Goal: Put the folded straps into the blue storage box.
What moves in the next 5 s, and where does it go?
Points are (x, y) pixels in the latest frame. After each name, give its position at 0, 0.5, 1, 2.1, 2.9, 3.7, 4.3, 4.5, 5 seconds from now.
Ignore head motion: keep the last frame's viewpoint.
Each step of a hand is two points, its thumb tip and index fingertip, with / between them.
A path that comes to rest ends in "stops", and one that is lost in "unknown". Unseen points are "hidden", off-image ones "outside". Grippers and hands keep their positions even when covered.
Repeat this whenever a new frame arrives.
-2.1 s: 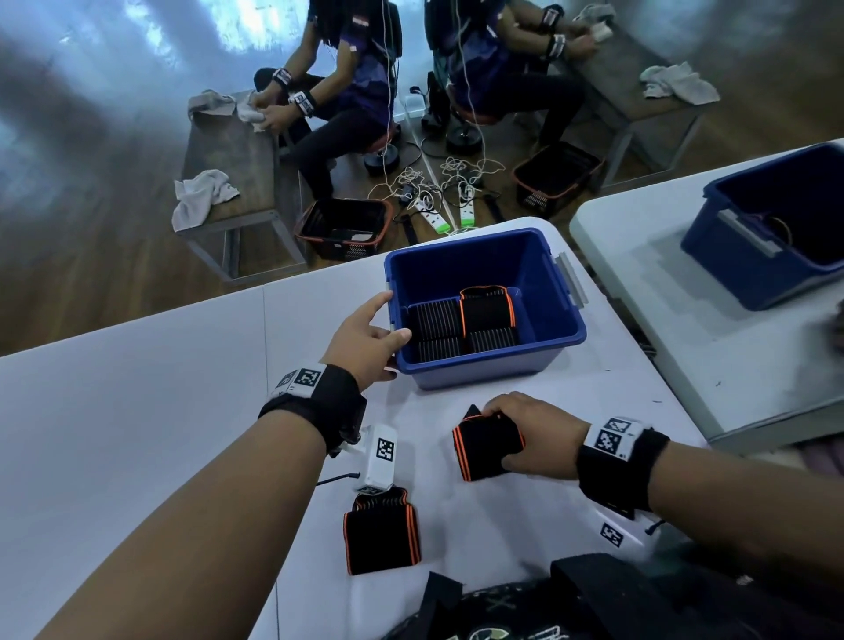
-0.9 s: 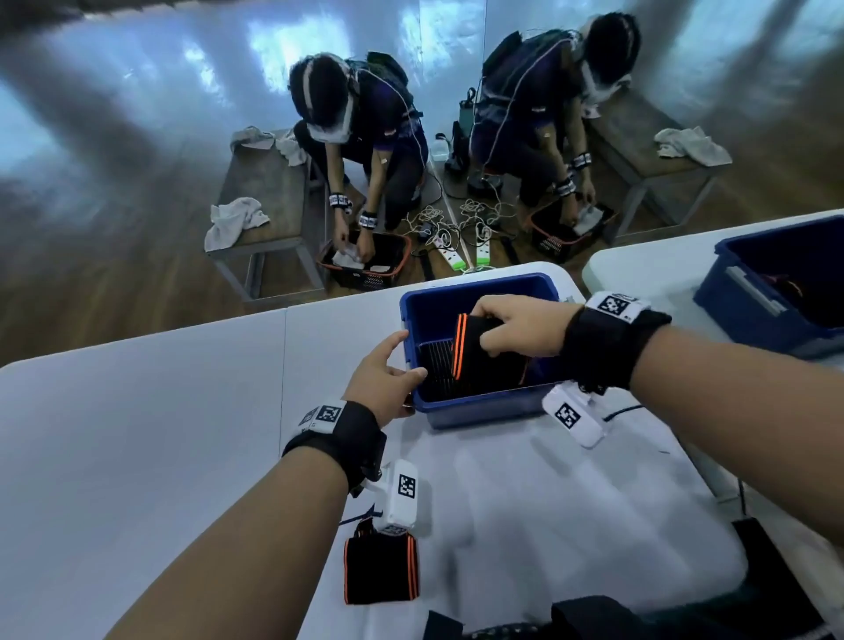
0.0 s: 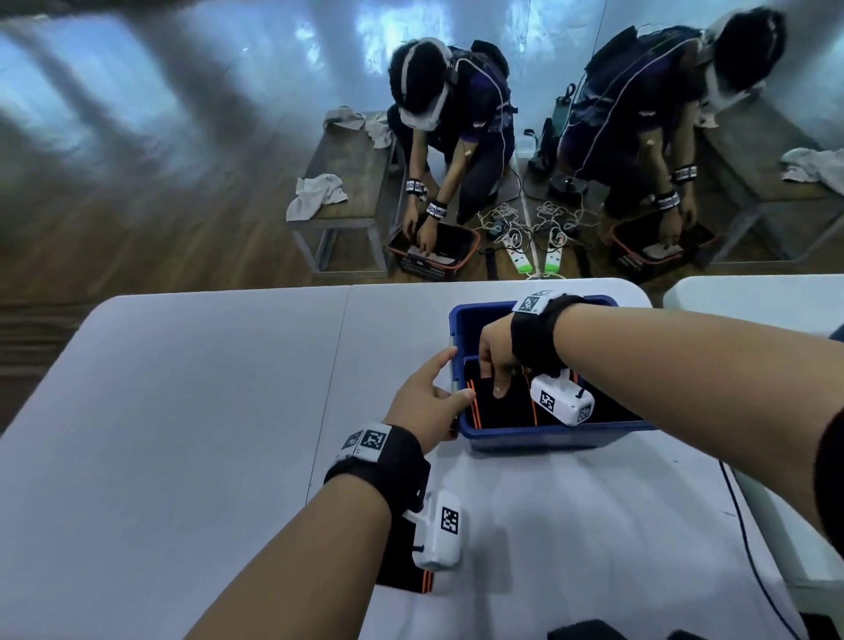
folded black strap with orange edges: (404, 561) (404, 561) (404, 561) (404, 554) (529, 561) (589, 412) (571, 397) (567, 395) (561, 397)
right hand: (498, 396)/(492, 380) (501, 396)/(499, 375) (521, 376)/(521, 353) (418, 579)/(423, 518) (527, 599)/(533, 516) (593, 436)/(576, 391) (584, 399)/(561, 374) (581, 399)/(564, 380) (567, 399)/(559, 384)

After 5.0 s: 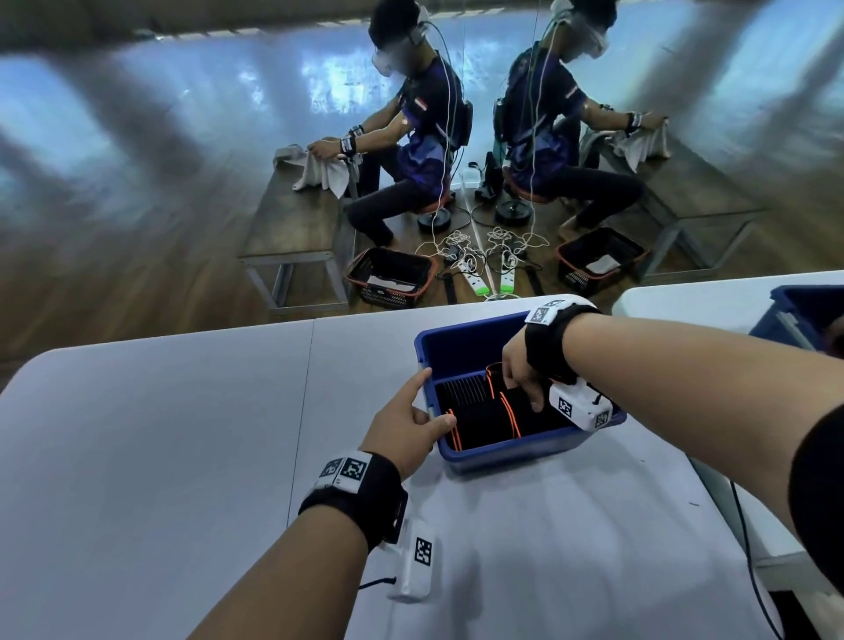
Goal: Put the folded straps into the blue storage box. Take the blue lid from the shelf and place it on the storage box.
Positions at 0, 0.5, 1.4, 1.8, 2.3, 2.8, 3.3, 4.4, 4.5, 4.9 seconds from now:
left hand: (450, 415)/(428, 365) (451, 413)/(428, 364) (439, 407)/(427, 374) (431, 403)/(428, 370) unknown
right hand: (540, 412)/(530, 398) (537, 412)/(525, 389) (546, 424)/(538, 399) (552, 393)/(561, 367) unknown

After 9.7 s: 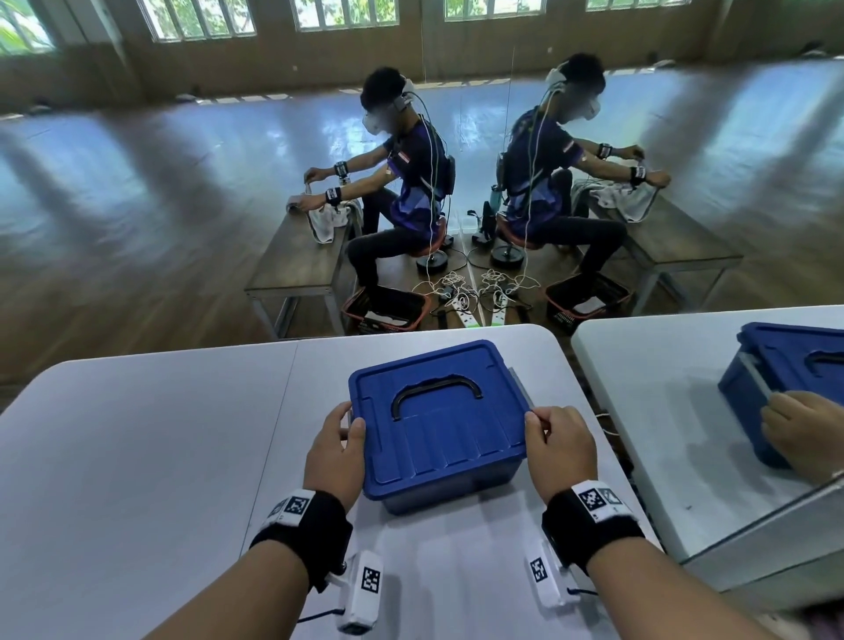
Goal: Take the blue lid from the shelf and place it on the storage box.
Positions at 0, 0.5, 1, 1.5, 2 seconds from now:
blue lid with black handle: (439, 416) (438, 413) (418, 424) (407, 430) (407, 430)
blue storage box: (440, 433) (440, 431) (420, 440) (407, 446) (407, 446)
left hand: (357, 416)/(357, 401) (358, 412)/(335, 394) (332, 413)/(325, 405) (336, 423)/(329, 411) (335, 424)/(327, 410)
right hand: (535, 415)/(528, 422) (522, 416)/(542, 390) (513, 421)/(516, 417) (494, 424)/(491, 415) (485, 416)/(487, 407)

